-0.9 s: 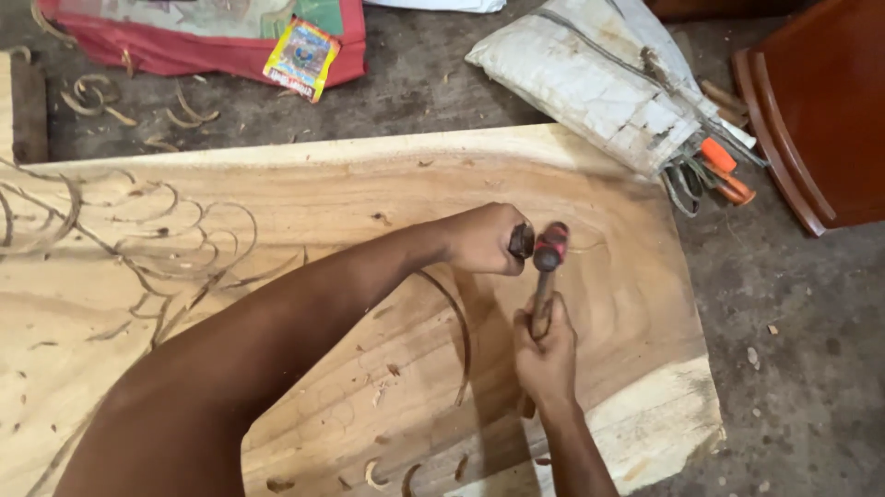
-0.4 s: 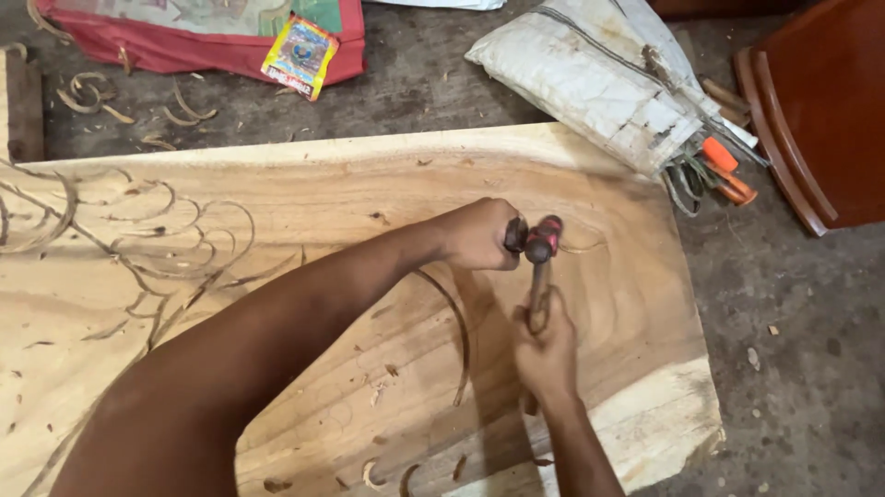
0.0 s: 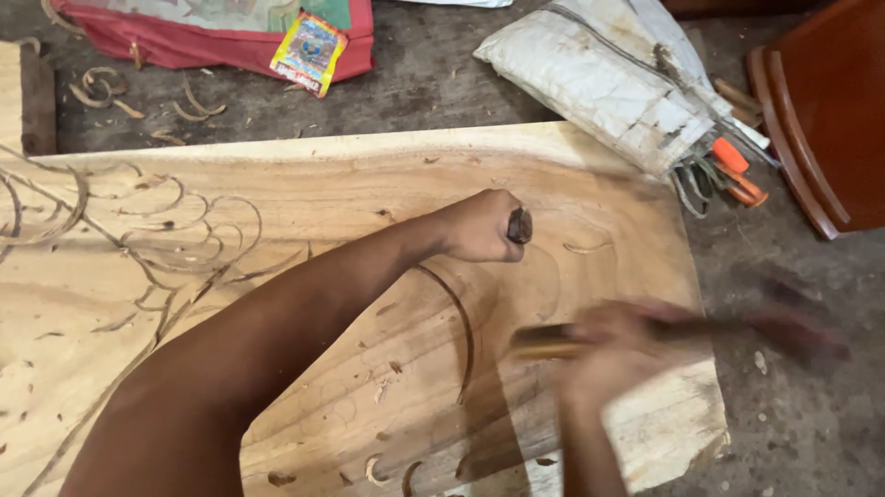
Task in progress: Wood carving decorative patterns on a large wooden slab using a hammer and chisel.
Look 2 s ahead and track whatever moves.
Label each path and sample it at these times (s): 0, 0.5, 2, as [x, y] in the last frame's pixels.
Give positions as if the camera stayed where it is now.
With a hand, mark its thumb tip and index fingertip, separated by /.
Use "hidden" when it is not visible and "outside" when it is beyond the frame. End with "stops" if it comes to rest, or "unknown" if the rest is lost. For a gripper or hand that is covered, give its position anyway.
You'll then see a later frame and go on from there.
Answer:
red-headed hammer with wooden handle: [698, 331] [696, 329] [597, 251]
dark-handled carving chisel: [519, 228] [512, 229] [489, 209]
left hand: [514, 253]/[504, 245] [509, 254]/[501, 246] [488, 229]/[475, 226]
right hand: [628, 312]/[680, 310] [620, 310]/[664, 306] [575, 276]/[599, 280]

